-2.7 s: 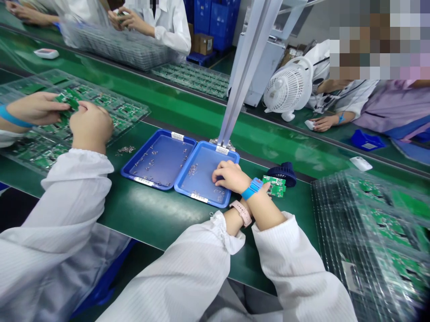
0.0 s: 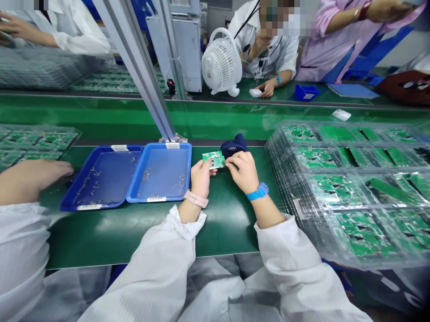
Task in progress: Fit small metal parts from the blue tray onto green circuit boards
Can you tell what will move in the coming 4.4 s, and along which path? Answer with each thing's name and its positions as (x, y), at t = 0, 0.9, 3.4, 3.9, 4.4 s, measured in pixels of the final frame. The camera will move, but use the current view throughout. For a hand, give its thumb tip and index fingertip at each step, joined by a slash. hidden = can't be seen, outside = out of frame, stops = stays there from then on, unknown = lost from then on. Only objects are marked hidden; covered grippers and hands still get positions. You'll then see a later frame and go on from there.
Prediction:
right hand: (227, 162)/(225, 164) (225, 167)/(220, 170) (127, 165)/(125, 167) (121, 197)/(120, 197) (118, 185)/(117, 190)

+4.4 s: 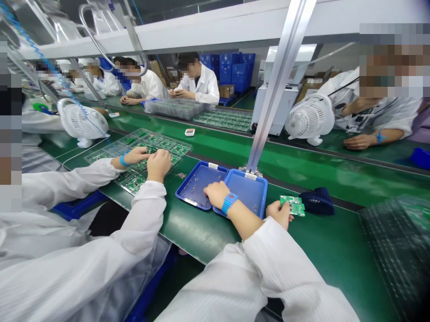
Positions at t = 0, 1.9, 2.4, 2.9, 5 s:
left hand: (158, 152)/(164, 159) (298, 209)/(290, 214) (294, 218)/(293, 213) (299, 219)/(295, 217) unknown
right hand: (211, 194)/(207, 197) (298, 220)/(297, 219) (290, 217)/(288, 215) (287, 217)/(285, 214) (287, 222)/(284, 220)

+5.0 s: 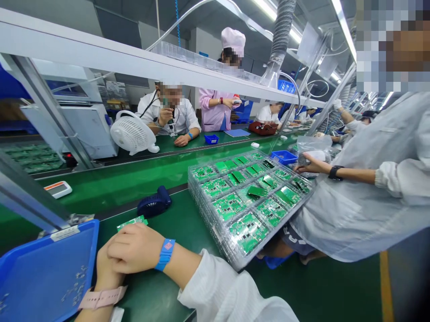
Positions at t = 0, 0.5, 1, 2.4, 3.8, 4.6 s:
right hand: (109, 259)/(113, 257) (111, 257)/(105, 258) (126, 236)/(121, 238) (141, 226)/(140, 230) (141, 226)/(138, 228) (139, 232)/(139, 234)

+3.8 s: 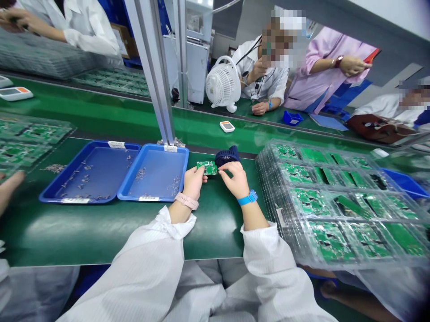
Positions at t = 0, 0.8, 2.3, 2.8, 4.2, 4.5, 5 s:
green circuit board: (207, 168) (212, 166) (397, 211) hidden hidden hidden hidden
green circuit board: (349, 206) (349, 206) (349, 206) (349, 206) (355, 203) (363, 206) outside
left hand: (206, 165)/(204, 171) (207, 162)/(210, 167) (215, 166)/(215, 170) (215, 165)/(215, 169) (218, 167)/(216, 171) (219, 167)/(217, 171) (227, 166)/(226, 162)
right hand: (220, 171)/(218, 171) (220, 175)/(218, 176) (396, 208)/(396, 210) (367, 198)/(356, 197) (352, 213)/(346, 192) (369, 204)/(361, 195) outside

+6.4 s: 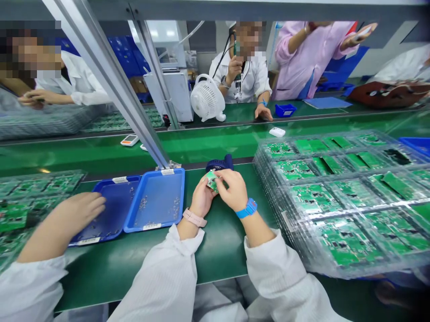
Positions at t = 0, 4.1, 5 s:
right hand: (218, 180)/(212, 174) (197, 204)/(197, 206) (203, 199)/(204, 200)

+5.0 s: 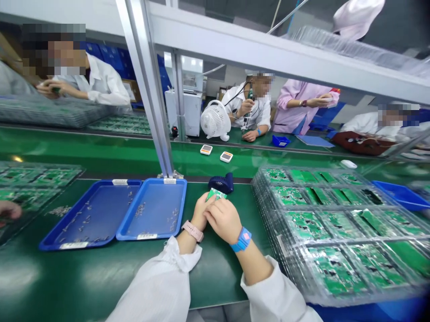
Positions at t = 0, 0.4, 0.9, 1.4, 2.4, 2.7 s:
left hand: (218, 195)/(215, 199) (211, 191)/(210, 191) stops
right hand: (206, 212)/(206, 214) (229, 193)/(226, 195) (228, 191)/(226, 193) (231, 191)/(230, 193) (221, 200)/(219, 202) (221, 200)/(218, 203)

